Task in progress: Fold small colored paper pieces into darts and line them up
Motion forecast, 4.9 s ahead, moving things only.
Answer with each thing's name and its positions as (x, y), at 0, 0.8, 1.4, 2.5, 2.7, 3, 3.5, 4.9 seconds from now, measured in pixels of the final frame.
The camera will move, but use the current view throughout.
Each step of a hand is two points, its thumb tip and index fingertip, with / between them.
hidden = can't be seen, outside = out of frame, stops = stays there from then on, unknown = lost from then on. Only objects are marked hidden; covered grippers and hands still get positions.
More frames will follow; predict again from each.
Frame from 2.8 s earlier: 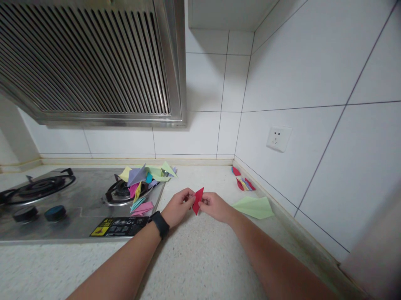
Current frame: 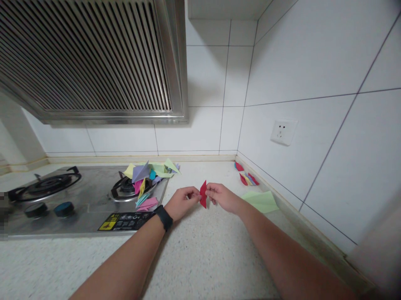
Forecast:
red folded paper piece: (203, 194) (193, 184) (228, 174) (241, 178) stops
left hand: (200, 197)/(201, 199) (195, 187)/(195, 190) (196, 191)/(196, 192) (198, 195)/(199, 197) (198, 196)/(199, 197) (198, 194)/(200, 198) (175, 181)/(176, 178) unknown
right hand: (204, 193)/(206, 196) (205, 193)/(203, 193) (237, 188)/(229, 179) (247, 187)/(243, 185) (237, 182)/(232, 181) (208, 214)/(211, 213) (211, 205)/(212, 208) (212, 205)/(212, 207)

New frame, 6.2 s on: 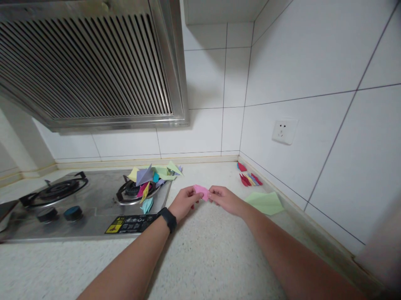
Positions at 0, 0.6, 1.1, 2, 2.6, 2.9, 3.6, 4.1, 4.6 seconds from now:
pink folded paper piece: (201, 193) (201, 196) (202, 199) (207, 200) (205, 198) (205, 196) (205, 192) (203, 189) (204, 194)
left hand: (204, 194)/(203, 196) (203, 193)/(204, 196) (204, 194)/(203, 200) (204, 195)/(204, 202) (202, 193)/(201, 200) (200, 191)/(201, 197) (198, 189)/(199, 192) (198, 187)/(200, 193) (203, 194)/(202, 196)
right hand: (207, 194)/(209, 199) (205, 197)/(206, 201) (205, 204)/(205, 207) (208, 202)/(210, 207) (208, 201)/(211, 206) (208, 198)/(210, 203) (212, 187)/(211, 194) (208, 194)/(208, 186) (207, 195)/(206, 196)

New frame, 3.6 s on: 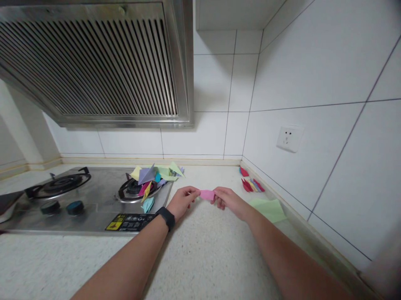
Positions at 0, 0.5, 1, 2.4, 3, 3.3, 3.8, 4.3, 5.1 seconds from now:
pink folded paper piece: (207, 195) (205, 192) (206, 197) (209, 200) (208, 202) (207, 199) (208, 192) (201, 190) (241, 166)
left hand: (200, 192)/(201, 195) (201, 190)/(202, 196) (204, 196)/(204, 199) (204, 198)/(202, 204) (204, 199)/(202, 206) (202, 196)/(201, 201) (200, 190)/(203, 195) (198, 188)/(197, 194) (236, 171)/(235, 170)
right hand: (214, 190)/(212, 197) (210, 197)/(210, 189) (208, 198)/(208, 199) (209, 197)/(210, 201) (210, 200)/(211, 204) (212, 198)/(213, 202) (211, 192)/(211, 195) (205, 201)/(209, 210) (221, 183)/(221, 191)

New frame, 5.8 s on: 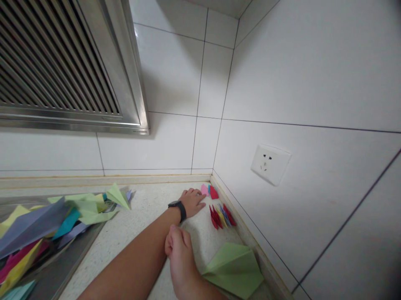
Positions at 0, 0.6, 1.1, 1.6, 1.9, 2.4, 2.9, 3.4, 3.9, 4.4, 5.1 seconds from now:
small light green folded paper piece: (98, 217) (98, 217) (98, 217) (98, 217) (98, 217) (98, 217) (98, 217) (98, 217) (98, 217) (110, 215) (126, 213)
left hand: (207, 204)/(208, 196) (207, 206)/(209, 197) (207, 206)/(209, 196) (206, 206)/(210, 197) (207, 206)/(210, 196) (202, 198)/(204, 191) (169, 259)/(180, 254) (143, 272)/(142, 265) (143, 277)/(147, 266) (115, 227)/(119, 226) (114, 223)/(124, 212)
right hand: (173, 225)/(171, 244) (170, 226)/(169, 245) (168, 227)/(168, 245) (169, 227)/(168, 245) (169, 227)/(168, 245) (169, 226)/(169, 246) (155, 241)/(154, 246) (148, 240)/(156, 256) (141, 251)/(143, 265) (141, 254)/(144, 268) (148, 246)/(150, 259)

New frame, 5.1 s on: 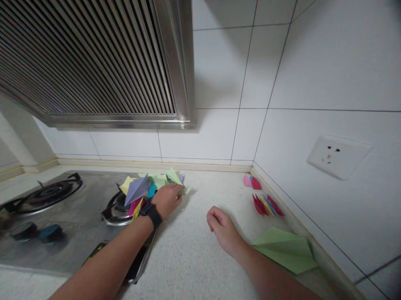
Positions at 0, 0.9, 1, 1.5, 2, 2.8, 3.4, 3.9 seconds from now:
small light green folded paper piece: (184, 191) (207, 214) (206, 213) (205, 215) (202, 210) stops
left hand: (181, 196)/(185, 190) (208, 217)/(207, 209) (207, 214)/(207, 208) (205, 212)/(205, 214) (204, 207)/(202, 210) stops
right hand: (208, 215)/(211, 224) (210, 212)/(211, 214) (210, 212)/(212, 215) (209, 211)/(211, 213) (206, 215)/(206, 212) (205, 217)/(205, 217) (204, 219)/(204, 220) (205, 219)/(203, 215)

